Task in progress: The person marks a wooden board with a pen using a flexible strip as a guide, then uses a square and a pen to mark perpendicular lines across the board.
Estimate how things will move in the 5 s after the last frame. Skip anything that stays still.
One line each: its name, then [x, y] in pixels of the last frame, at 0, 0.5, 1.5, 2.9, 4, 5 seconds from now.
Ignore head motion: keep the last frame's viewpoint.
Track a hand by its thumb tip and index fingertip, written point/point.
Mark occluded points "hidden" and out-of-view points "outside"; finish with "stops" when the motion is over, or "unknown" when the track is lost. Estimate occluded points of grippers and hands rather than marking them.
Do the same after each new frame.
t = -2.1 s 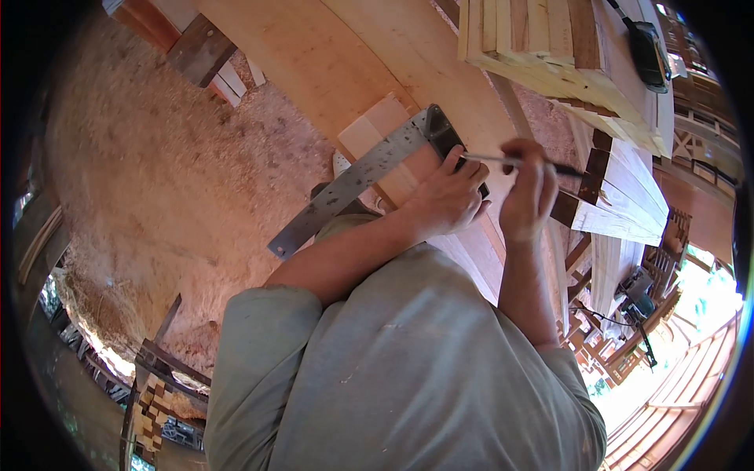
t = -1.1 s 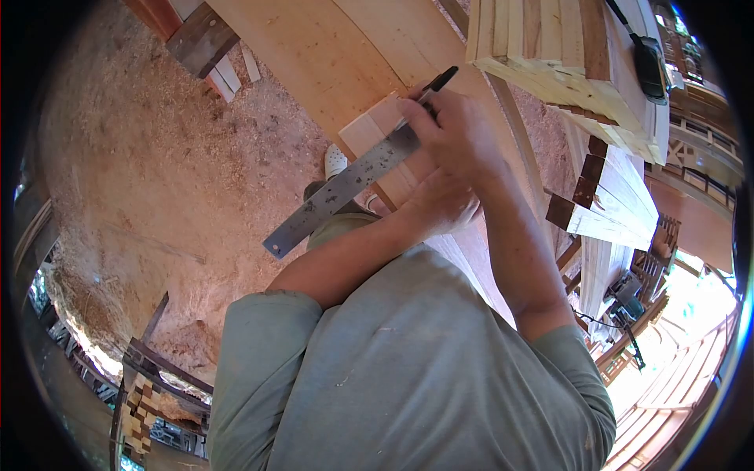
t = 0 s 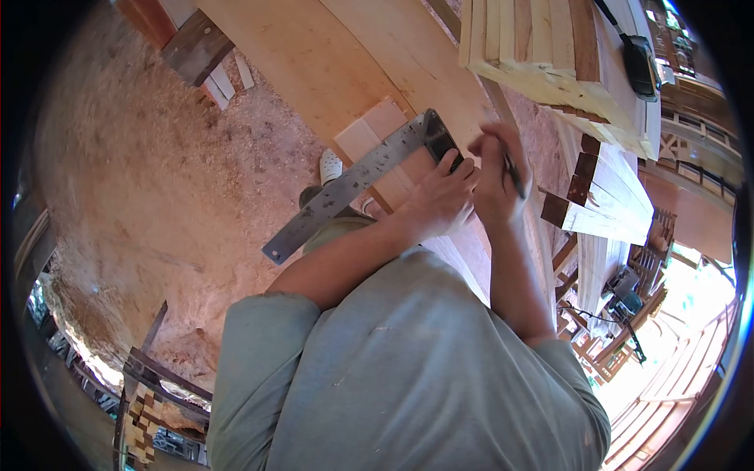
metal try square with black handle: [379, 160] [375, 153] [365, 140] [359, 145] [366, 137] [243, 406]
ballpoint pen with black cap: [510, 168] [488, 198] [484, 189] [413, 71] [473, 146] [420, 314]
left hand: [474, 206]/[484, 181] [463, 203]/[461, 191] [458, 193]/[457, 180] [468, 188]/[477, 167] [471, 179]/[477, 161] outside
right hand: [482, 142]/[480, 132] [472, 189]/[477, 185] [466, 174]/[474, 173] [387, 83]/[394, 89] [446, 127]/[442, 119] [396, 322]/[416, 298]

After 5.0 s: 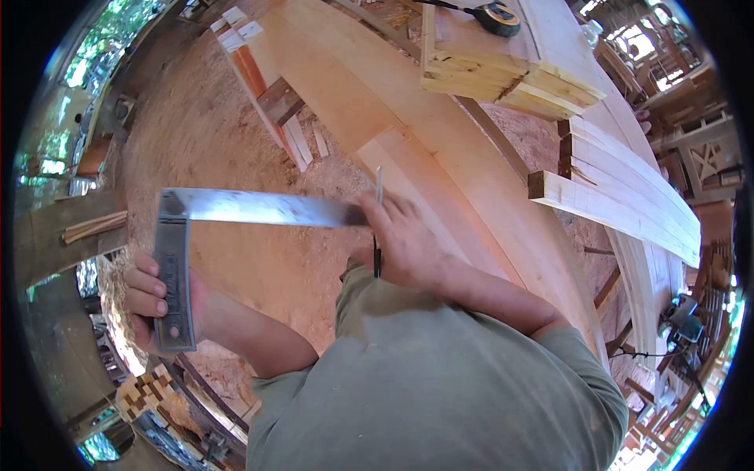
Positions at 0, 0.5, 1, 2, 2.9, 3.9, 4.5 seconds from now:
metal try square with black handle: [230, 206] [367, 184] [398, 160] [398, 163] [388, 171] [388, 167] [393, 164]
ballpoint pen with black cap: [378, 230] [471, 191] [454, 178] [440, 145] [390, 128] [391, 127] [399, 116]
left hand: [139, 327]/[159, 320] [336, 232]/[327, 228] [398, 196]/[396, 199] stops
right hand: [364, 244]/[363, 196] [455, 189]/[451, 170] [439, 172]/[437, 160] [423, 148]/[419, 142] [373, 139]/[380, 139] [378, 138]/[385, 138] [377, 125]/[378, 131]

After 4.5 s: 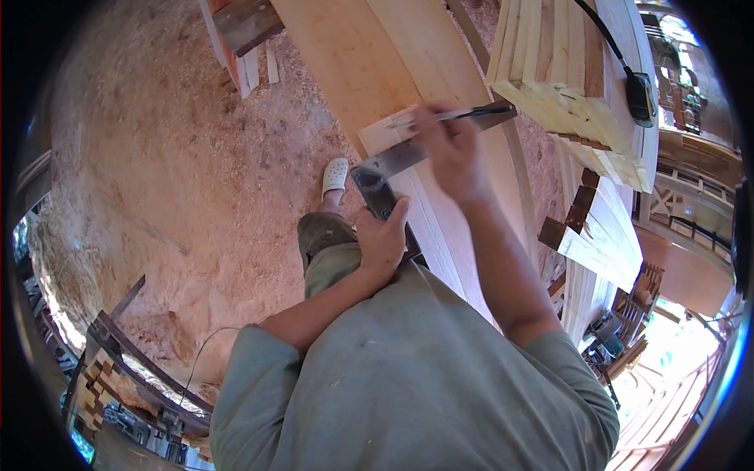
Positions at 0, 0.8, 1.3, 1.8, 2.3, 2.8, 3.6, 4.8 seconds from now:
metal try square with black handle: [403, 154] [400, 130] [400, 131] [394, 135] [383, 141] [396, 135] [444, 172] [461, 257]
ballpoint pen with black cap: [454, 115] [480, 102] [467, 100] [426, 91] [408, 100] [424, 88] [548, 264] [440, 301]
left hand: [405, 198]/[399, 202] [399, 185]/[394, 186] [397, 188]/[393, 187] [399, 187]/[394, 187] [399, 184]/[394, 184] [399, 185]/[392, 184] [423, 232]/[421, 221] [394, 287]/[410, 270]
right hand: [418, 116]/[411, 119] [456, 92]/[443, 97] [439, 95]/[430, 98] [397, 94]/[397, 97] [383, 111]/[386, 113] [401, 99]/[407, 103] [526, 258]/[514, 254] [422, 293]/[417, 284]

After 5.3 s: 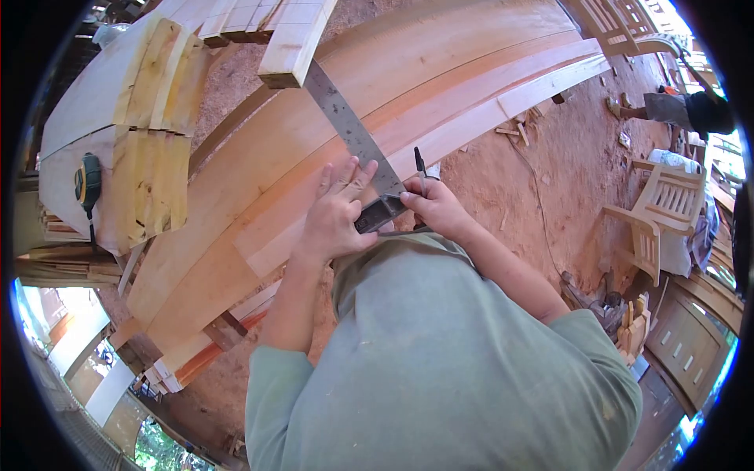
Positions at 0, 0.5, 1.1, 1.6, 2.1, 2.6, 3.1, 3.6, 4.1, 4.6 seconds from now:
metal try square with black handle: [370, 155] [366, 152] [368, 154] [368, 152] [370, 154] [366, 151] [366, 150] [367, 151] [372, 148] [390, 138]
ballpoint pen with black cap: [422, 172] [421, 174] [422, 173] [420, 171] [427, 167] [444, 183] [433, 186] [435, 184] [439, 179] [446, 173]
left hand: [370, 232]/[363, 210] [371, 231]/[365, 211] [374, 232]/[375, 198] [374, 232]/[373, 200] [375, 229]/[374, 200] [374, 228]/[369, 211] [375, 227]/[371, 207] [380, 227]/[372, 202] [381, 225]/[377, 209] [398, 215]/[393, 197]
right hand: [401, 197]/[396, 199] [402, 197]/[396, 200] [402, 197]/[395, 199] [402, 195]/[397, 199] [415, 185]/[410, 192] [421, 183]/[420, 177] [418, 184]/[414, 174] [420, 181]/[414, 171] [421, 185]/[422, 192] [424, 171]/[415, 181]

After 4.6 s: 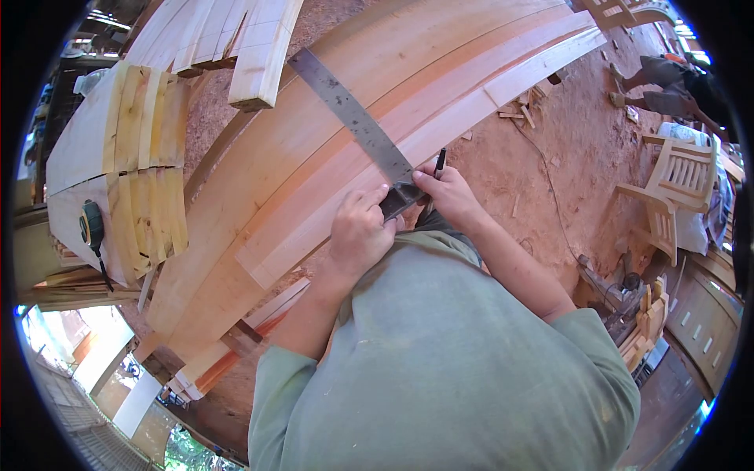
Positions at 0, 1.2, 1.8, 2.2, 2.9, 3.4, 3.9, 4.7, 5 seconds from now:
metal try square with black handle: [376, 141] [376, 142] [375, 138] [374, 139] [371, 137] [425, 145] [353, 161] [372, 178] [371, 178]
ballpoint pen with black cap: [438, 171] [483, 167] [455, 176] [453, 174] [446, 167] [526, 210] [441, 211] [499, 189] [453, 184]
left hand: [391, 220]/[385, 201] [393, 217]/[385, 198] [390, 218]/[385, 198] [388, 218]/[384, 199] [392, 219]/[386, 201] [357, 189]/[346, 183] [290, 150]/[285, 179] [320, 175]/[303, 178] [320, 176]/[303, 182]
right hand: [415, 172]/[408, 182] [462, 158]/[455, 166] [429, 171]/[428, 167] [429, 169]/[425, 164] [421, 168]/[423, 173] [494, 183]/[480, 174] [436, 220]/[431, 210] [473, 175]/[461, 175] [427, 175]/[420, 154]

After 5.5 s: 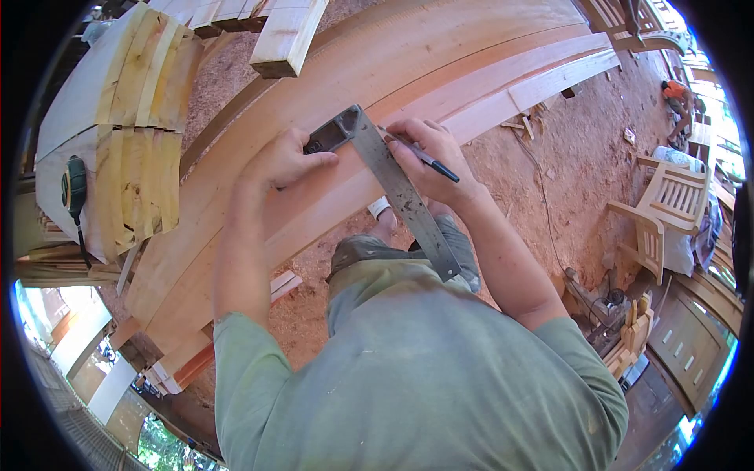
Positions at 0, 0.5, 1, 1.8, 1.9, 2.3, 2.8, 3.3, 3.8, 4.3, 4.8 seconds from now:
metal try square with black handle: [383, 162] [383, 163] [383, 162] [394, 156] [402, 151] [406, 149] [405, 147] [405, 147] [426, 115] [516, 73] [523, 84]
ballpoint pen with black cap: [419, 154] [415, 152] [425, 156] [466, 122] [473, 121] [449, 132] [444, 134] [454, 131] [520, 155] [566, 146] [567, 123]
left hand: [332, 161]/[314, 166] [335, 161]/[315, 165] [334, 160]/[316, 163] [345, 148]/[334, 141] [351, 144]/[339, 138] [355, 143]/[337, 141] [356, 144]/[335, 143] [358, 144]/[340, 142] [375, 116]/[357, 117] [480, 70]/[450, 70] [488, 75]/[460, 73]
right hand: [395, 145]/[395, 132] [394, 145]/[392, 133] [402, 149]/[399, 142] [435, 110]/[427, 101] [439, 110]/[432, 102] [422, 121]/[417, 115] [422, 123]/[416, 114] [427, 127]/[420, 125] [506, 131]/[499, 122] [554, 138]/[549, 130] [556, 113]/[546, 107]

